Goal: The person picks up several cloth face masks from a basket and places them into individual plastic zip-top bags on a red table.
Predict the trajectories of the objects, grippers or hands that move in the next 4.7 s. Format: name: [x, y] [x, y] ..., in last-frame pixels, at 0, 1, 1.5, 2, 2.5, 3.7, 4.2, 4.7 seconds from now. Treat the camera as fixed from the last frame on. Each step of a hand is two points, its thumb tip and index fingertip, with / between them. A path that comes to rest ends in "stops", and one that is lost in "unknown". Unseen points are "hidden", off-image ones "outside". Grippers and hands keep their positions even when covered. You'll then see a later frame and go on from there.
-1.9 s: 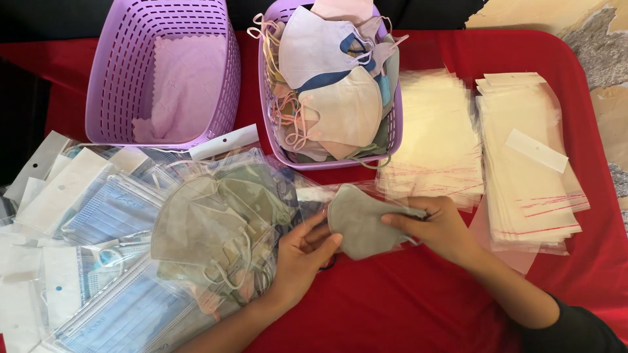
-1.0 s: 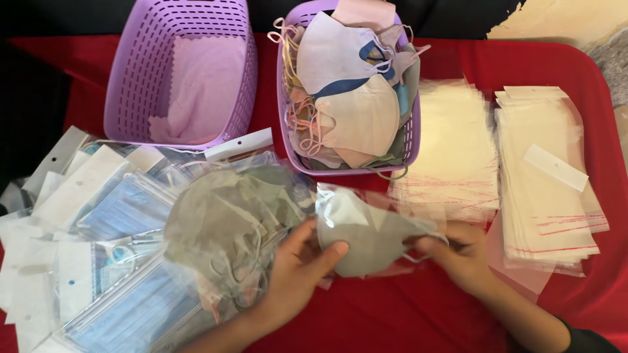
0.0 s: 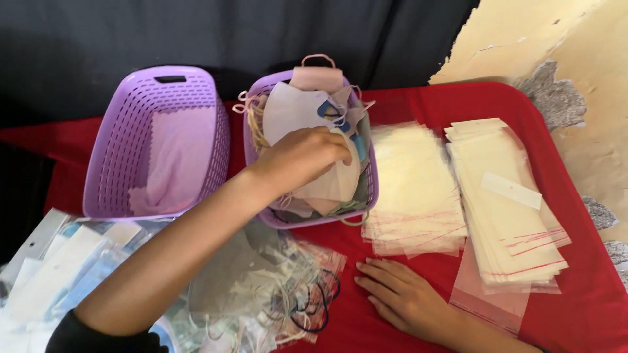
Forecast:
pale pink cloth mask: [334, 172] [331, 139] [344, 263] [368, 271] [362, 255] [391, 255] [371, 277] [358, 308]
clear plastic bag: hidden [409, 186] [409, 186] [400, 231] [353, 250] [294, 270] [293, 270] [329, 292]
left hand: [313, 159]/[346, 161] [309, 119]/[310, 115] [308, 249]/[333, 244] [338, 261]/[371, 268] [341, 266]/[352, 262] [300, 298]/[291, 261] [299, 304]/[293, 266] [310, 318]/[327, 284]
right hand: [370, 299]/[357, 279] [424, 226]/[421, 208] [430, 219]/[422, 209] [401, 269]/[393, 259] [401, 258]/[391, 226] [415, 268]/[417, 255] [399, 288]/[397, 273] [389, 308]/[380, 301]

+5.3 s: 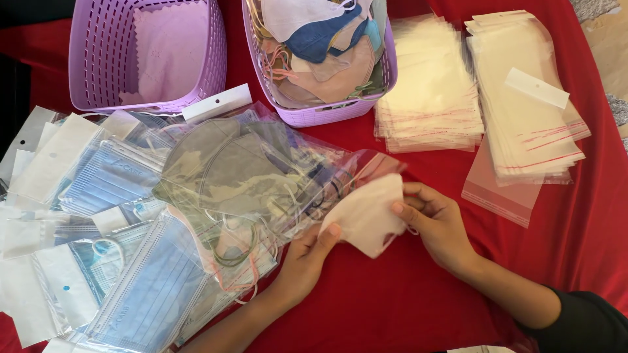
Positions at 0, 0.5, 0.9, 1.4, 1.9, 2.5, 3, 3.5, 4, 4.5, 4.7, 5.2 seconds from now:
pale pink cloth mask: [366, 214] [401, 221] [394, 226] [376, 223] [375, 228] [385, 220] [379, 212] [372, 221] [367, 223] [364, 225] [368, 231] [359, 200]
clear plastic bag: [339, 196] [372, 211] [376, 213] [352, 209] [344, 210] [351, 199] [357, 186] [351, 202] [346, 195] [348, 196] [348, 195] [343, 186]
left hand: [333, 227]/[357, 230] [292, 256]/[354, 191] [346, 242]/[340, 189] [343, 230]/[306, 169] [352, 244]/[307, 164] [325, 227]/[290, 159] [293, 250]/[338, 187] [366, 251]/[369, 219] [360, 240]/[367, 213] [344, 230]/[354, 212] [353, 233]/[356, 213] [342, 216]/[341, 194]
right hand: [397, 207]/[390, 194] [417, 194]/[410, 187] [393, 207]/[387, 198] [395, 223]/[384, 200] [386, 219]/[377, 203] [391, 205]/[385, 201] [394, 199]/[388, 187] [385, 204]/[381, 205] [390, 206]/[387, 201] [379, 211]/[373, 205] [377, 212]/[374, 208] [392, 211]/[385, 201]

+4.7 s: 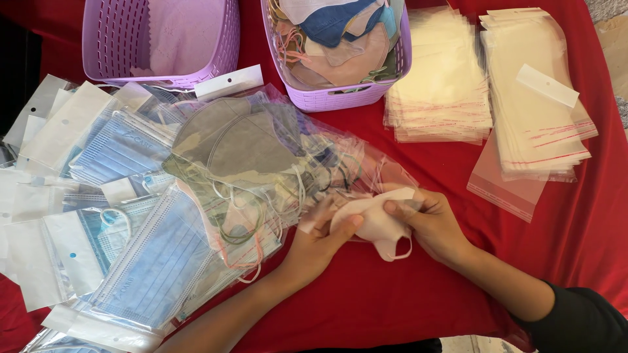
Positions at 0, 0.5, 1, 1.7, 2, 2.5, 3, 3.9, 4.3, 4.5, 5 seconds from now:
pale pink cloth mask: [374, 220] [365, 190] [371, 196] [376, 198] [371, 204] [373, 203] [370, 205] [356, 192] [258, 163] stops
clear plastic bag: [355, 184] [350, 175] [353, 178] [378, 196] [371, 201] [373, 198] [379, 203] [367, 196] [268, 167] stops
lavender cloth mask: [308, 7] [308, 7] [308, 7] [308, 7] [308, 7] [308, 7] [308, 7] [308, 7] [308, 7] [308, 7] outside
left hand: [359, 221]/[362, 202] [350, 203]/[350, 181] [361, 217]/[365, 192] [327, 199]/[340, 170] [355, 217]/[345, 185] [346, 205]/[345, 173] [348, 208]/[342, 185] [318, 186]/[320, 175] [214, 155]/[198, 118] [255, 84]/[262, 49] outside
right hand: [383, 203]/[380, 199] [396, 204]/[390, 194] [398, 194]/[392, 193] [393, 200]/[396, 195] [370, 205]/[376, 189] [379, 197]/[387, 190] [380, 208]/[384, 204] [392, 223]/[383, 207] [385, 219]/[374, 203] stops

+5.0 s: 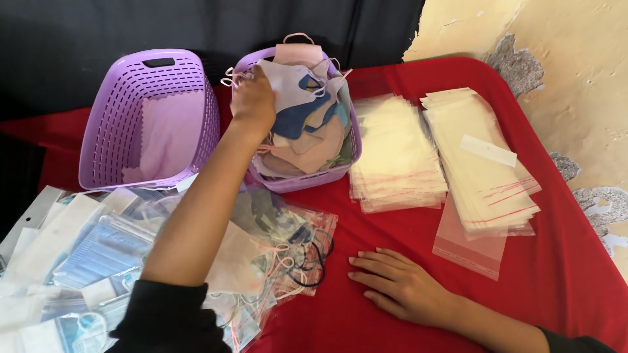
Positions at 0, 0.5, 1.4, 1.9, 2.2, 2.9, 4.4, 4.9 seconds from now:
lavender cloth mask: [285, 83] [284, 91] [334, 290] [341, 298] [337, 293] [326, 274] [443, 217] [358, 255]
clear plastic bag: hidden hidden hidden [391, 156] [393, 161] [321, 251] [302, 241] [311, 241]
left hand: [273, 95]/[254, 69] [270, 101]/[243, 72] [301, 226]/[309, 218] [327, 286]/[318, 247] [311, 270]/[331, 257] [310, 266]/[318, 252] [290, 263]/[265, 228] [313, 278]/[280, 232]
right hand: [366, 294]/[350, 275] [367, 291]/[350, 273] [371, 281]/[360, 267] [404, 188]/[401, 173] [407, 201]/[407, 195] [379, 242]/[368, 216] [459, 226]/[469, 204] [380, 252]/[379, 245]

